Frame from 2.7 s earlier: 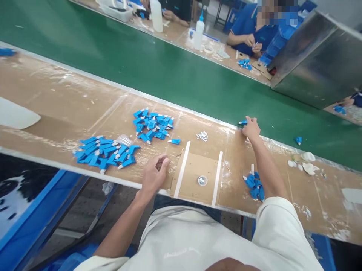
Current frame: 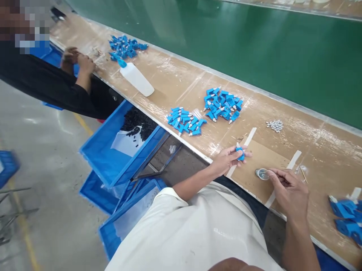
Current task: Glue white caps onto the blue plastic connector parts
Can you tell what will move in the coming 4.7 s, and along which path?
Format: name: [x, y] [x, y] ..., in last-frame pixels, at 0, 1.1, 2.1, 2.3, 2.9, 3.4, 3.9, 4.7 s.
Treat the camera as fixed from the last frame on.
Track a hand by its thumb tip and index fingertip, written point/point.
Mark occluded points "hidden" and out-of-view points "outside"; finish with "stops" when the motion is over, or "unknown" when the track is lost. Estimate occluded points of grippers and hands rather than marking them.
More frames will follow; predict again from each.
blue plastic connector: [240, 154] [259, 176] [258, 178] [254, 174] [245, 165] [244, 165] [247, 159] [264, 168]
thin wooden glue stick: [267, 173] [282, 180] [275, 178] [277, 179] hidden hidden hidden hidden
small white cap: hidden hidden hidden hidden hidden [273, 133] [278, 150] [272, 167]
left hand: [243, 150]/[246, 148] [264, 173]/[264, 178] [261, 173]/[261, 178] [257, 169]/[257, 173] [247, 162]/[247, 165] [246, 160]/[249, 165] [249, 155]/[250, 157] [269, 164]/[265, 164]
right hand: [266, 169]/[264, 170] [299, 185]/[292, 183] [281, 184]/[276, 181] [287, 183]/[283, 180] [284, 146]/[281, 145] [274, 135]/[270, 137] [275, 143]/[276, 147] [278, 165]/[270, 169]

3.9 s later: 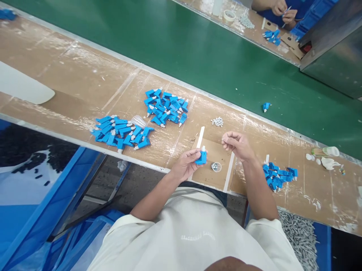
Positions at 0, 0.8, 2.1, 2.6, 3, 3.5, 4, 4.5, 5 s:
blue plastic connector: [201, 157] [215, 164] [181, 112] hidden hidden hidden hidden hidden hidden
blue plastic connector: [266, 107] [266, 107] [266, 107] [266, 107] [250, 89] [220, 161] [214, 155] [212, 154] [213, 161]
small white cap: [223, 142] [220, 161] hidden hidden hidden hidden hidden hidden hidden
left hand: [202, 154]/[204, 154] [216, 160]/[215, 158] [188, 116]/[183, 114] [191, 147]/[192, 144] [191, 145]/[193, 145] [215, 148]/[219, 155] [209, 149]/[208, 150] [209, 151]/[210, 152] [210, 158]/[208, 156]
right hand: [220, 137]/[222, 140] [223, 159]/[220, 161] [229, 152]/[225, 154] [243, 102]/[249, 99] [236, 97]/[236, 98] [221, 162]/[219, 152] [219, 165]/[219, 165] [220, 166]/[214, 168] [227, 167]/[223, 169]

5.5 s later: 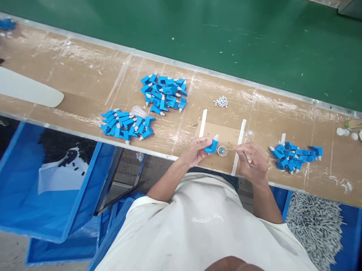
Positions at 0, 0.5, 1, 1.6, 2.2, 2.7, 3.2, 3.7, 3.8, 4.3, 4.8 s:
blue plastic connector: [212, 146] [215, 150] [212, 149] [209, 148] [206, 145] [202, 145] [197, 141] [209, 148] [208, 148] [207, 147] [205, 149]
small white cap: hidden hidden hidden hidden hidden [229, 105] [228, 136] [221, 144] stops
left hand: [214, 141]/[212, 147] [218, 145]/[214, 151] [217, 144]/[215, 150] [215, 143]/[212, 148] [211, 142]/[208, 146] [209, 141]/[209, 145] [208, 136]/[206, 138] [216, 140]/[215, 143] [215, 140]/[215, 143] [215, 140]/[214, 144] [222, 138]/[215, 146]
right hand: [237, 152]/[232, 152] [238, 153]/[235, 153] [232, 152]/[229, 152] [237, 151]/[235, 151] [232, 112]/[230, 113] [228, 107]/[230, 112] [227, 134]/[230, 136] [222, 143]/[222, 145] [221, 143]/[222, 145] [221, 141]/[221, 144] [223, 146]/[221, 146]

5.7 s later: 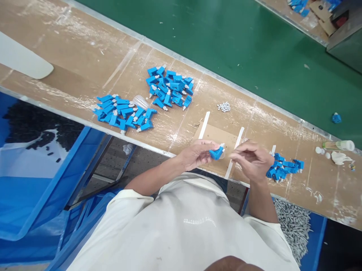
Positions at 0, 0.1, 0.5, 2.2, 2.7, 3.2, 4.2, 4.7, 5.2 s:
blue plastic connector: [337, 118] [337, 118] [337, 118] hidden [265, 153] [209, 162] [206, 155] [201, 154] [209, 158]
left hand: [225, 144]/[214, 150] [225, 146]/[213, 152] [229, 152]/[218, 158] [194, 135]/[193, 139] [258, 155]/[253, 137] [209, 150]/[210, 148] [208, 155]/[207, 141] [201, 149]/[204, 144] [210, 151]/[211, 150]
right hand: [228, 152]/[232, 152] [233, 151]/[237, 150] [225, 157]/[220, 150] unknown

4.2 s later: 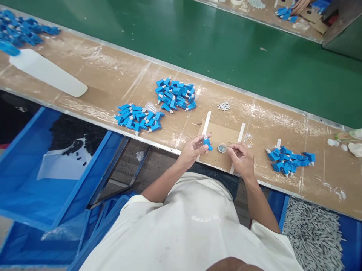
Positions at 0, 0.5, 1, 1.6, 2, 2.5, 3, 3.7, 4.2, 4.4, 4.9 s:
blue plastic connector: [207, 143] [202, 142] [210, 145] [215, 147] [216, 149] [215, 150] [214, 150] [203, 141] [201, 138] [201, 139] [207, 137]
thin wooden glue stick: [227, 147] [229, 148] [231, 146] [231, 147] [229, 150] [227, 150] [226, 150] [241, 129] hidden hidden hidden
left hand: [210, 146]/[209, 136] [203, 142]/[206, 138] [212, 143]/[213, 144] [217, 146]/[216, 148] [219, 148]/[219, 151] [217, 148]/[218, 152] [217, 148]/[218, 152] [206, 141]/[205, 142] [205, 140]/[206, 141] [206, 140]/[206, 141] [209, 136]/[211, 139]
right hand: [228, 147]/[227, 150] [228, 147]/[226, 149] [236, 145]/[234, 147] [241, 147]/[239, 147] [238, 151]/[235, 150] [233, 152]/[230, 150] [231, 152]/[228, 151] [240, 129]/[236, 128] [221, 109]/[218, 112] [220, 111]/[219, 112] [224, 133]/[225, 137]

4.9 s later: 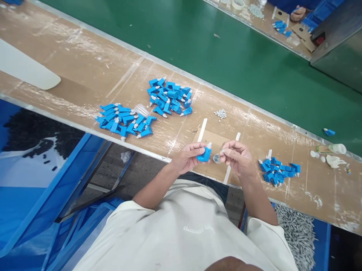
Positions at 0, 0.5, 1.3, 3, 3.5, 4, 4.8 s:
blue plastic connector: [205, 154] [213, 158] [212, 157] hidden hidden hidden hidden
blue plastic connector: [329, 132] [329, 132] [329, 132] [311, 123] [290, 117] [262, 164] [209, 150]
left hand: [206, 150]/[206, 150] [215, 155]/[215, 153] [214, 156]/[213, 152] [183, 154]/[183, 151] [193, 151]/[191, 150] [253, 162]/[257, 157] [209, 148]/[205, 145]
right hand: [223, 149]/[223, 151] [223, 155]/[221, 157] [217, 154]/[218, 156] [296, 128]/[299, 130] [288, 117]/[281, 118] [265, 163]/[243, 160] [222, 160]/[221, 160]

